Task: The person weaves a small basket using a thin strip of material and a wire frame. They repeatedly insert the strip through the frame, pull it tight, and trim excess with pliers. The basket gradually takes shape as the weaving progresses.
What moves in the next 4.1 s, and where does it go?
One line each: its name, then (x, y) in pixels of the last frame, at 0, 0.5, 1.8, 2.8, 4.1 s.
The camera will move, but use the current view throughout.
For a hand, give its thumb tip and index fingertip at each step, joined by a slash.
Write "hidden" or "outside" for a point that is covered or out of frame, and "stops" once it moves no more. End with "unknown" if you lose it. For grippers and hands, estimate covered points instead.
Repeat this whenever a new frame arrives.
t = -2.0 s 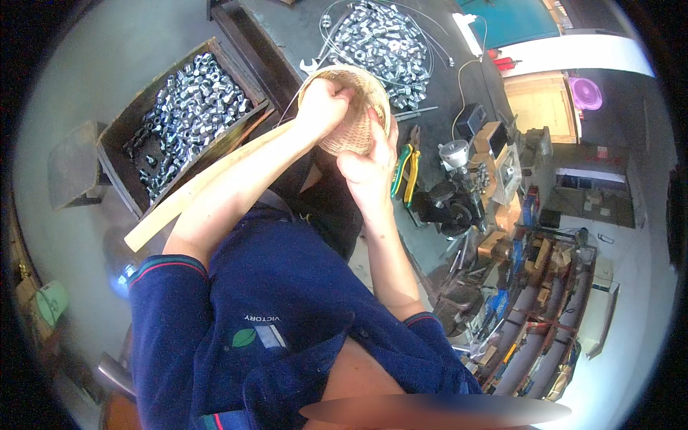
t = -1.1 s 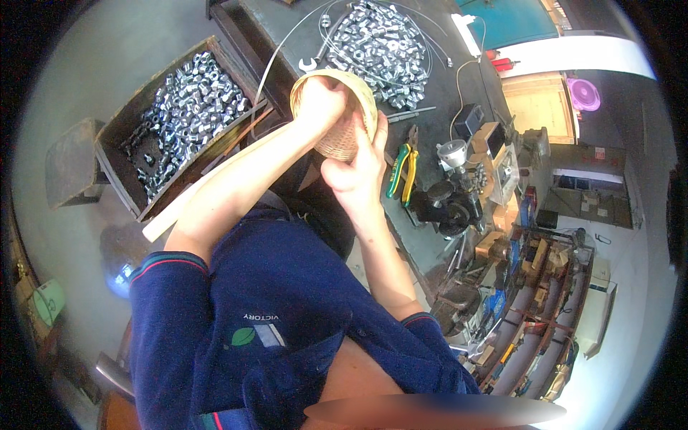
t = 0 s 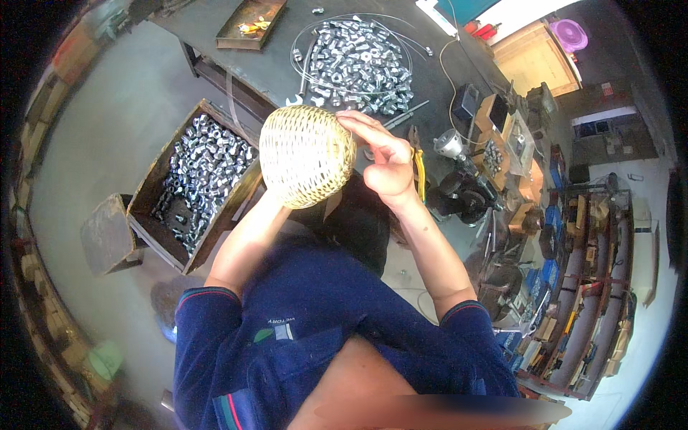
woven bamboo basket with handle: (307, 156) (324, 161) (306, 186) (278, 161) (256, 170)
green and yellow pliers: (418, 163) (418, 163) (412, 153) (399, 233) (425, 248)
thin metal wire: (230, 97) (351, 122) (351, 167) (341, 167) (337, 188)
left hand: (284, 131)/(314, 118) (286, 146)/(301, 131) (285, 175)/(292, 159) (243, 158)/(260, 123) (249, 178)/(260, 157)
right hand: (365, 172)/(344, 124) (409, 154)/(352, 115) (399, 155)/(400, 153) (470, 255)/(397, 261) (480, 275)/(448, 273)

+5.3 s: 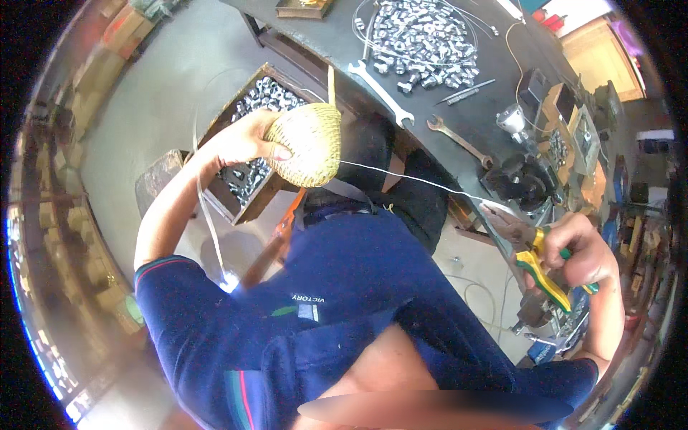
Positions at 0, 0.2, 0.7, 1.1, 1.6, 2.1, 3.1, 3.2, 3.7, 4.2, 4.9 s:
woven bamboo basket with handle: (305, 144) (305, 155) (293, 156) (242, 118) (293, 110) (338, 155) (340, 162) (340, 162) (346, 164) stops
green and yellow pliers: (534, 249) (525, 260) (517, 192) (480, 160) (476, 132) stops
thin metal wire: (406, 177) (399, 193) (397, 133) (306, 76) (338, 54) (393, 84) (384, 169) (379, 173) (377, 179) (383, 179) (385, 181)
left hand: (291, 160)/(304, 136) (289, 172)/(298, 151) (270, 168)/(284, 145) (221, 138)/(232, 106) (274, 131)/(277, 100) (323, 180)/(331, 156) (331, 161)/(342, 151) (333, 160)/(344, 150) (340, 162)/(349, 153) (340, 157)/(350, 148) unknown
right hand: (560, 280)/(566, 263) (554, 289)/(557, 272) (558, 196)/(544, 204) (496, 150)/(486, 159) (427, 132)/(419, 115) (394, 125)/(383, 116) (400, 170)/(405, 161) (393, 179)/(400, 170) (392, 201)/(399, 187) (398, 206)/(407, 196) (402, 208)/(416, 198)

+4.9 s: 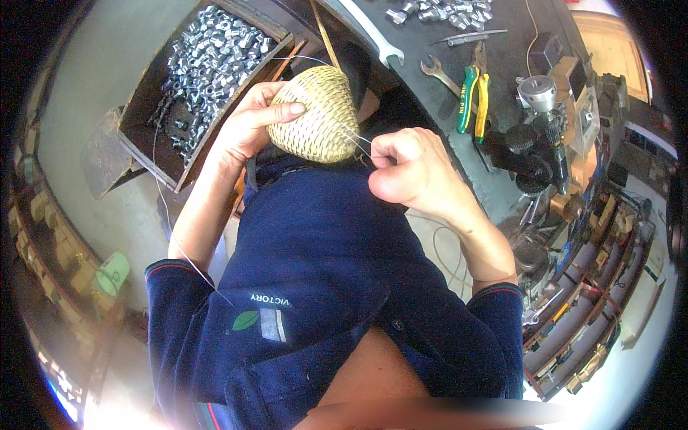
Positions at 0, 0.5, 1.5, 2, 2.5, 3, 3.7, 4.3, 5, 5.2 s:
woven bamboo basket with handle: (312, 113) (314, 113) (319, 126) (318, 124) (313, 124) (315, 124) (317, 126) (361, 112) (375, 103) (373, 103)
thin metal wire: (359, 141) (355, 138) (348, 128) (347, 116) (379, 119) (346, 121) (204, 209) (169, 193) (196, 274) (318, 105)
right hand: (381, 179)/(400, 166) (374, 167)/(386, 156) (352, 139)/(354, 139) (357, 127)/(367, 125) (379, 95)/(367, 106) (353, 136)/(349, 126) (323, 166)/(326, 149) (384, 159)/(381, 144) (400, 100)/(393, 80) (436, 89)/(442, 70)

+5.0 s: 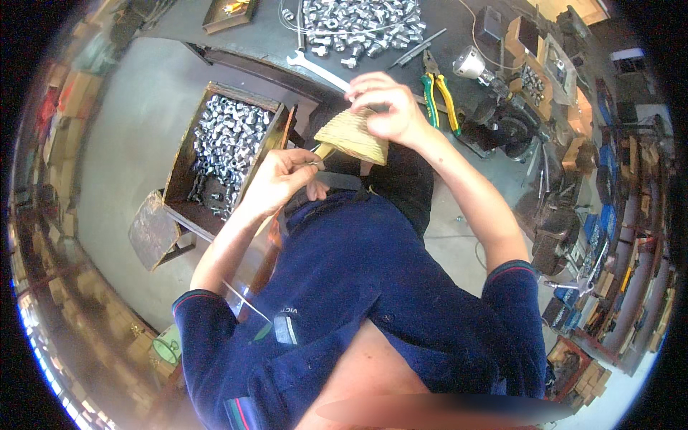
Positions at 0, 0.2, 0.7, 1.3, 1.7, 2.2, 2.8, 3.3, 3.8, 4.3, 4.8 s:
woven bamboo basket with handle: (353, 135) (352, 136) (367, 148) (350, 141) (298, 63) (308, 38) (307, 39) (308, 43) (307, 40) (309, 33) (299, 32)
green and yellow pliers: (435, 86) (435, 86) (428, 85) (427, 157) (379, 155) (293, 130) (276, 122) (276, 110) (279, 111) (269, 126) (279, 120)
thin metal wire: (242, 298) (312, 151) (268, 269) (170, 145) (168, 205) (262, 65) (253, 58) (257, 49) (265, 48) (265, 59) (269, 60)
left hand: (314, 167)/(321, 167) (308, 160)/(315, 158) (336, 159)/(344, 128) (327, 138)/(333, 119) (276, 74)/(274, 56) (278, 44)/(277, 22) (274, 51)/(268, 20) (273, 50)/(263, 20) (266, 47)/(261, 18) (275, 47)/(266, 17) (264, 44)/(254, 15)
right hand: (369, 126)/(359, 113) (403, 107)/(402, 90) (415, 88)/(414, 85) (448, 202)/(413, 178) (405, 196)/(372, 193) (334, 89)/(257, 117) (305, 116)/(267, 135) (308, 117)/(254, 117) (310, 102)/(277, 99) (276, 133)/(275, 131) (282, 125)/(289, 130)

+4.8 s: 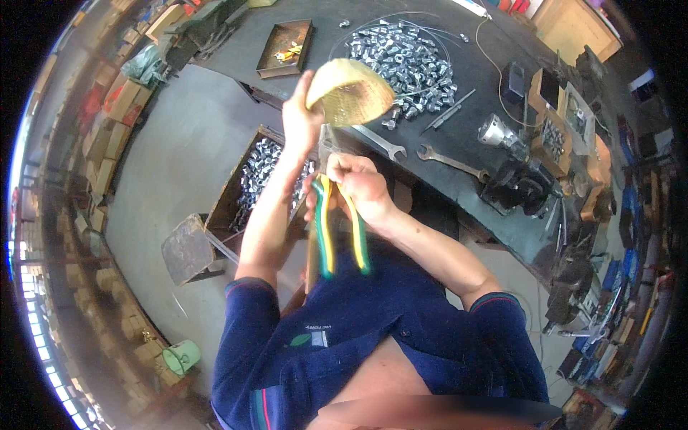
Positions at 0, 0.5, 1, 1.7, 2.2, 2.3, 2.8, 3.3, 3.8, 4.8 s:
woven bamboo basket with handle: (349, 92) (353, 118) (375, 191) (365, 204) (378, 208) (382, 214) (390, 228) stops
green and yellow pliers: (333, 180) (458, 152) (455, 153) stops
thin metal wire: (326, 123) (194, 179) (186, 134) (255, 126) (252, 140) (253, 148) (351, 210) (365, 210) (381, 213) (322, 206)
left hand: (318, 100)/(310, 71) (339, 124)/(341, 104) (354, 175)/(364, 161) (351, 184)/(352, 166) (358, 156)/(359, 144) (357, 165)/(359, 154) (352, 215)/(365, 219) (366, 214)/(371, 215) (376, 216)/(379, 216) (378, 208)/(377, 209)
right hand: (334, 182)/(338, 185) (436, 156)/(448, 148) (420, 130)/(383, 118) (397, 172)/(371, 174) (406, 173)/(381, 169) (406, 182)/(384, 177) (409, 200)/(395, 195) (413, 201)/(388, 195) stops

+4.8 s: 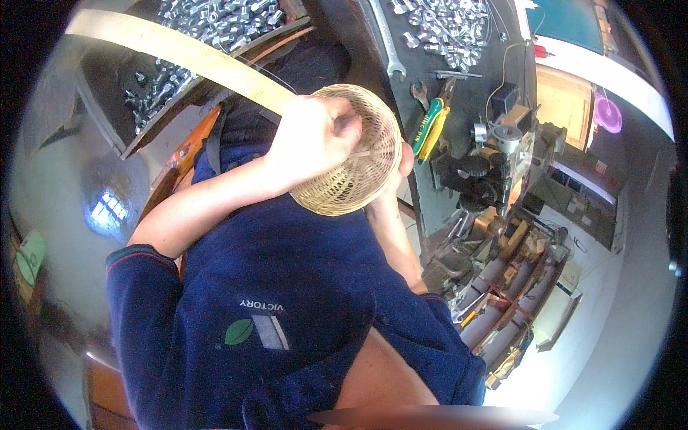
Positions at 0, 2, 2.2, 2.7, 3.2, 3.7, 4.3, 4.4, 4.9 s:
woven bamboo basket with handle: (346, 149) (316, 133) (329, 136) (330, 131) (320, 127) (319, 124) (317, 119) stops
green and yellow pliers: (440, 113) (440, 113) (440, 113) (440, 113) (445, 114) (464, 133) (411, 193) (403, 189) (385, 182)
thin metal wire: (274, 75) hidden (279, 49) (145, 28) (275, 43) (266, 42) (267, 45) (267, 45) (260, 42)
left hand: (357, 120)/(349, 119) (301, 88)/(313, 83) (294, 67)/(308, 77) (327, 115)/(324, 89) (309, 138)/(313, 108) (305, 143)/(311, 110) (298, 145)/(306, 116) stops
right hand: (420, 144)/(361, 108) (367, 179)/(360, 98) (376, 195)/(362, 102) (404, 160)/(418, 121) (421, 130)/(422, 116) (474, 208)/(432, 165) (474, 224)/(393, 219) (467, 228)/(385, 226) (460, 204)/(381, 221)

